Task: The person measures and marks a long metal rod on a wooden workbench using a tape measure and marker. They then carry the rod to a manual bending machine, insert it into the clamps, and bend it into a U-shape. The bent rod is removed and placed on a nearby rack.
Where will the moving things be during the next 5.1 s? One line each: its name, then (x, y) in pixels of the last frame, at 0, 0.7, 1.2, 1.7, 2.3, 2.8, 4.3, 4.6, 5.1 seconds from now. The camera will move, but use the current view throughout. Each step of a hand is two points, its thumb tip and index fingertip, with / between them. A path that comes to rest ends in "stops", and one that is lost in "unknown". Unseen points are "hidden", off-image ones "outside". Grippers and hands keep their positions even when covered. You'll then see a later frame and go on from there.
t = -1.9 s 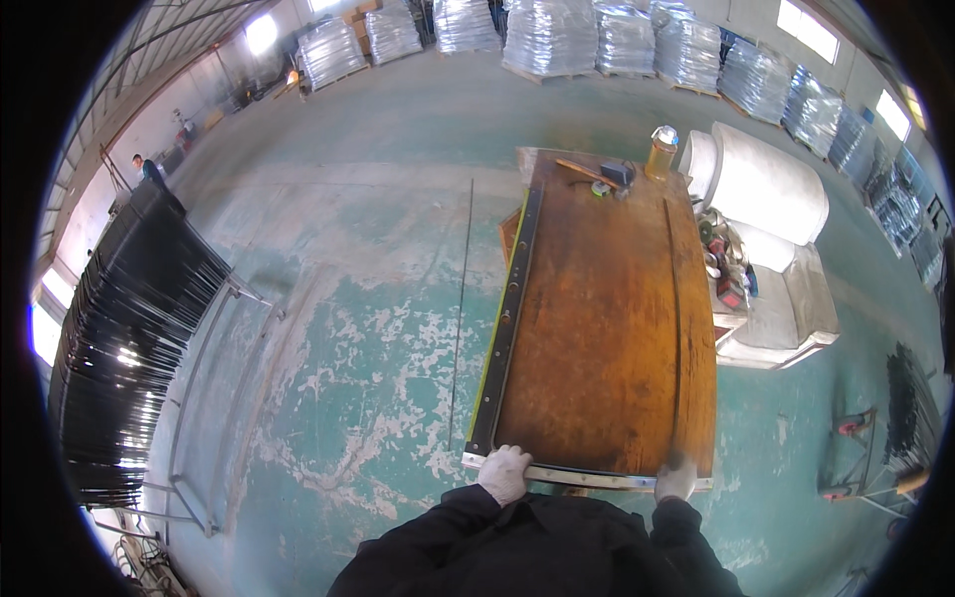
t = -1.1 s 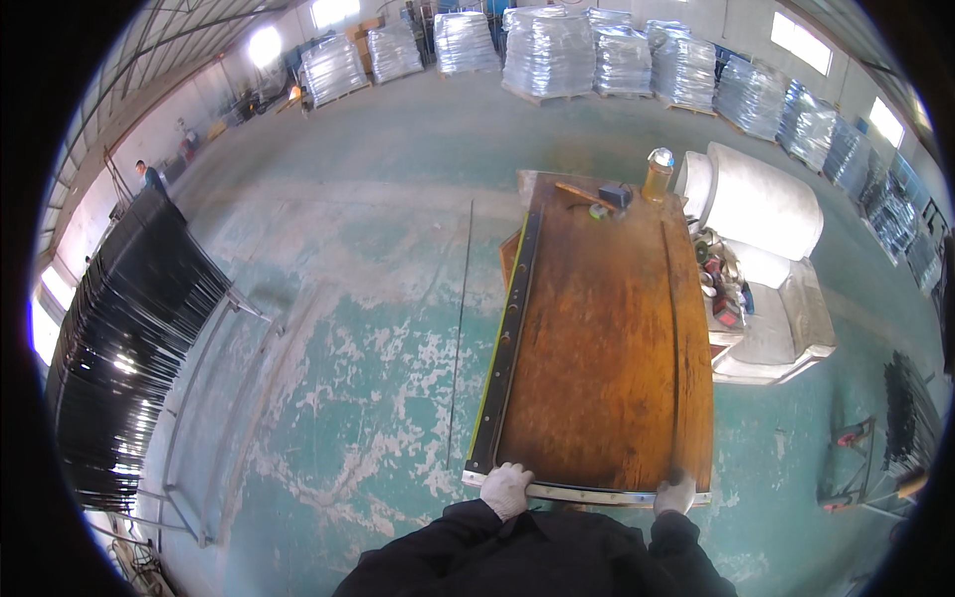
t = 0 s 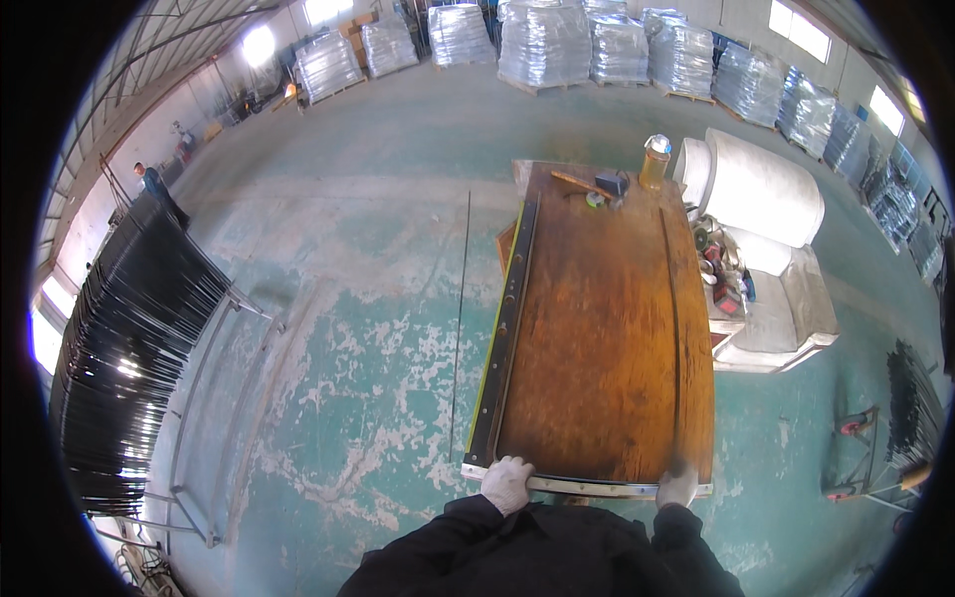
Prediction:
U-shaped black metal rod: (585, 479) (584, 478) (583, 478) (586, 478) (597, 523) outside outside outside outside
left hand: (527, 482)/(530, 475) (530, 486)/(525, 475) (524, 479)/(527, 475) (532, 487)/(525, 473) (545, 485)/(546, 473) outside outside outside outside
right hand: (670, 475)/(680, 460) (666, 478)/(677, 462) (667, 477)/(678, 461) (667, 464)/(675, 459) (702, 539)/(692, 533) outside outside outside outside

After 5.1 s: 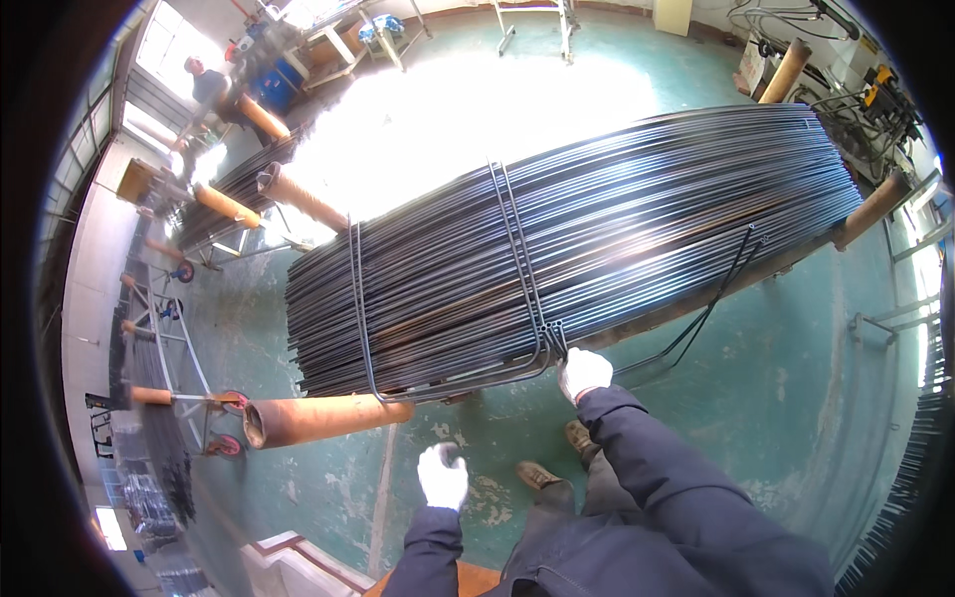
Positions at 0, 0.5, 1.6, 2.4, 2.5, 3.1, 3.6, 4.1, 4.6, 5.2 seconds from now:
U-shaped black metal rod: (624, 381) (621, 390) (456, 559) outside outside (482, 578) (460, 583) (462, 575) (456, 574) (451, 572)
left hand: (457, 459)/(452, 450) (500, 491)/(491, 481) outside unknown
right hand: (558, 364)/(572, 363) (617, 389)/(620, 381) outside outside outside outside outside outside outside outside

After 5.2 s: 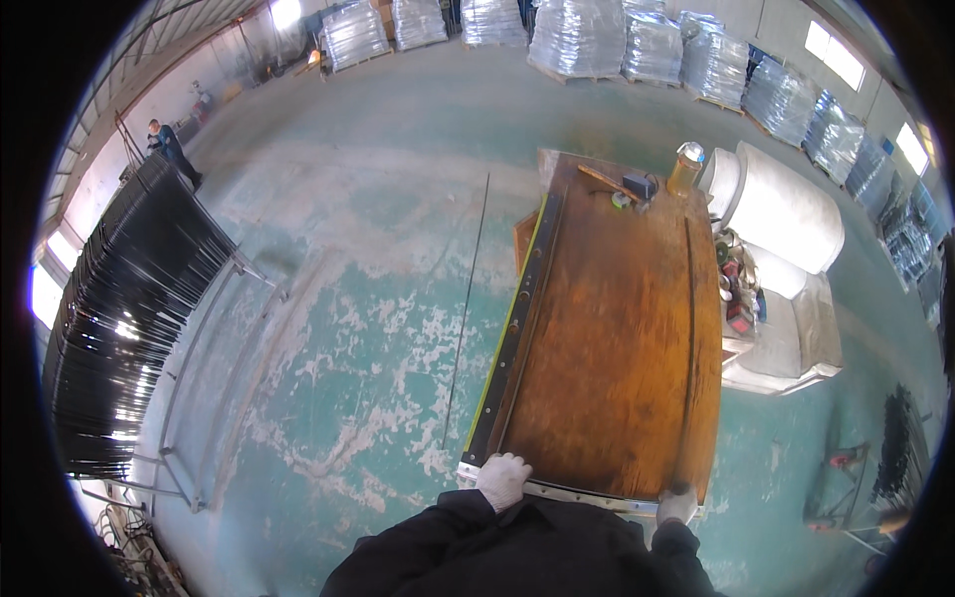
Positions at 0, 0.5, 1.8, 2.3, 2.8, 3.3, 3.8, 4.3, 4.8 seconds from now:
U-shaped black metal rod: (582, 491) (581, 489) (583, 490) (629, 482) (541, 498) (564, 489) (582, 488) stops
left hand: (521, 480)/(522, 478) (518, 480)/(518, 477) (523, 477)/(522, 473) (675, 418)/(680, 403) (550, 409)/(573, 378) (495, 432)/(487, 416) (521, 479)/(525, 475) stops
right hand: (667, 493)/(678, 487) (663, 493)/(674, 487) (668, 492)/(676, 485) (613, 505)/(620, 483) (618, 437)/(601, 440) (666, 468)/(666, 466) (661, 489)/(670, 479) stops

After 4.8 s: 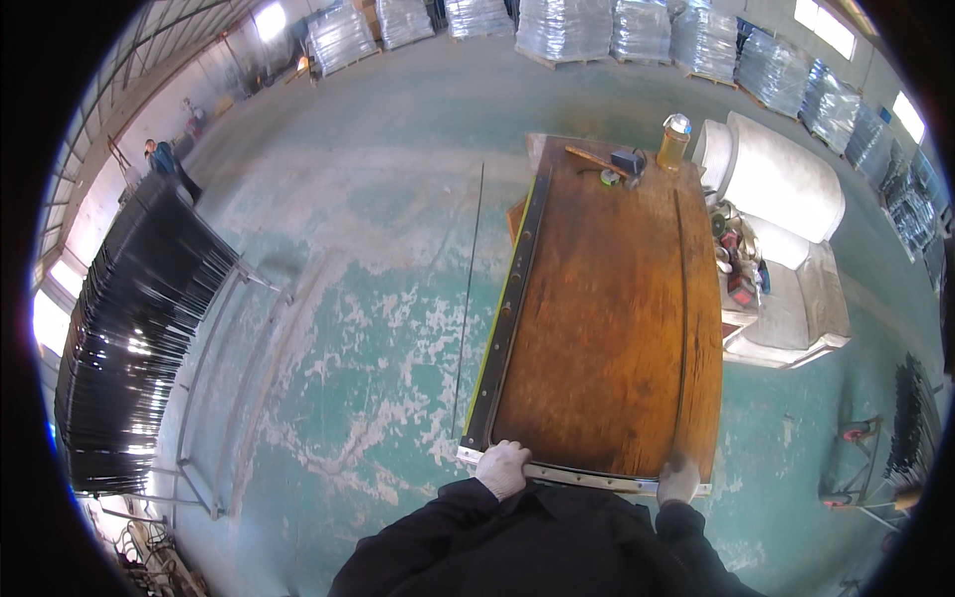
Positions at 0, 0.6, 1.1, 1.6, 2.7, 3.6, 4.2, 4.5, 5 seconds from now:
green and silver tape measure: (609, 178) (609, 178) (609, 178) (609, 178) (609, 178) (540, 173) (535, 180) (535, 183) (476, 191)
left hand: (522, 466)/(526, 462) (524, 467)/(527, 460) (428, 442)/(432, 437) (385, 371)/(390, 366) (444, 180)/(453, 176) (534, 159)/(555, 148) (542, 175)/(553, 171) (544, 180)/(549, 185) (483, 202)/(480, 204)
right hand: (670, 467)/(678, 457) (664, 469)/(677, 457) (558, 438)/(587, 416) (563, 440)/(586, 427) (563, 206)/(583, 196) (533, 163)/(537, 173) (541, 170)/(542, 180) (549, 178)/(553, 188) (666, 248)/(672, 254)

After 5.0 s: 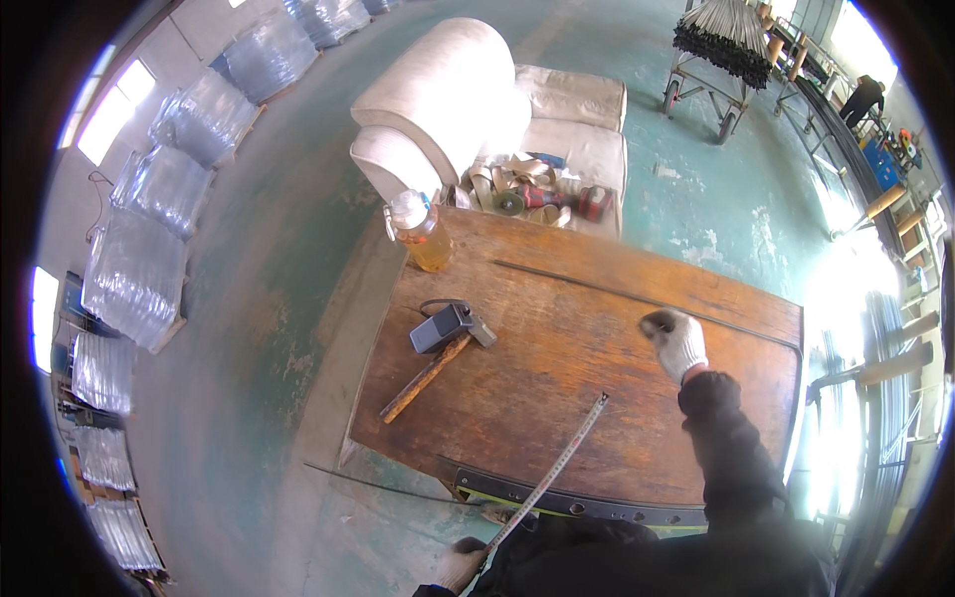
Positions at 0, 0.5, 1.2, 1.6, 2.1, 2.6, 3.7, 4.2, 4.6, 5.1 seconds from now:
U-shaped black metal rod: (792, 418) (795, 403) stops
green and silver tape measure: (472, 560) (455, 558) (463, 524) (475, 511) (463, 559) (464, 554) (464, 546) (463, 528) (441, 457) (441, 447)
left hand: (486, 550)/(485, 551) (461, 551)/(467, 552) (471, 515)/(472, 518) (485, 501)/(485, 504) (472, 549)/(471, 550) (474, 547)/(470, 551) (479, 540)/(479, 544) (482, 526)/(480, 530) (461, 452)/(447, 452) (458, 447)/(438, 435)
right hand: (643, 327)/(645, 318) (707, 304)/(705, 295) (718, 298)/(719, 284) (512, 410)/(513, 412) (592, 273)/(592, 254) (583, 278)/(592, 243) (590, 269)/(598, 238) (591, 270)/(598, 240) (589, 273)/(594, 242) (621, 248)/(629, 243)

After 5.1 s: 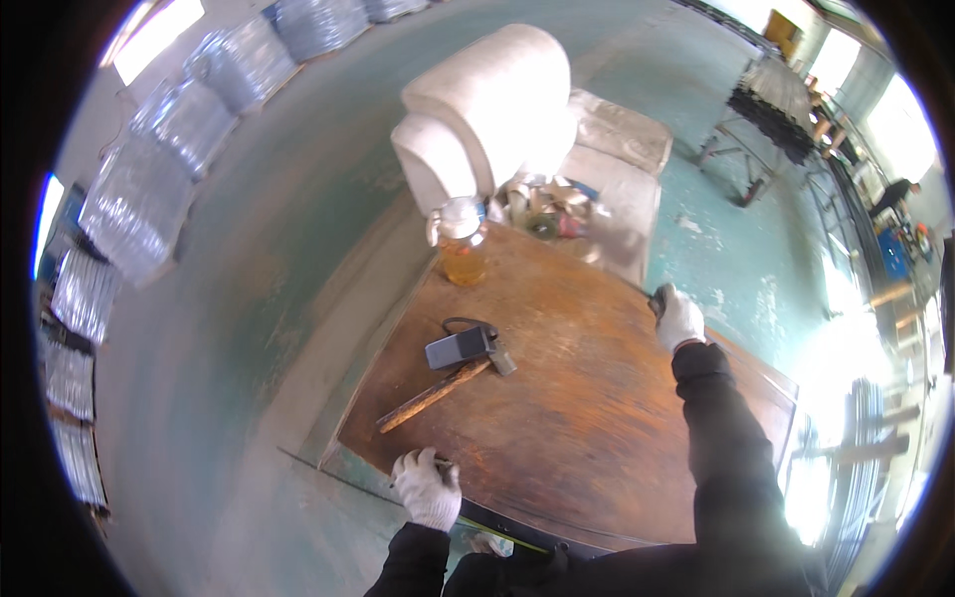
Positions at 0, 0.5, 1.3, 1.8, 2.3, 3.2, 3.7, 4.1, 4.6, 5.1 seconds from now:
U-shaped black metal rod: (779, 470) (605, 584) outside outside outside (862, 524) (868, 506) (873, 500) (869, 501) (875, 509)
green and silver tape measure: (442, 470) (445, 501) hidden hidden hidden hidden hidden hidden hidden hidden
U-shaped black metal rod: hidden hidden (747, 567) (747, 567) (747, 567) hidden hidden hidden (758, 564) outside
left hand: (453, 469)/(435, 455) (552, 541)/(562, 520) outside (793, 592)/(792, 595) (847, 526)/(849, 518) (874, 460)/(875, 459) (881, 448)/(880, 442) (866, 502)/(867, 497) (855, 508)/(856, 506) (852, 562)/(852, 562)

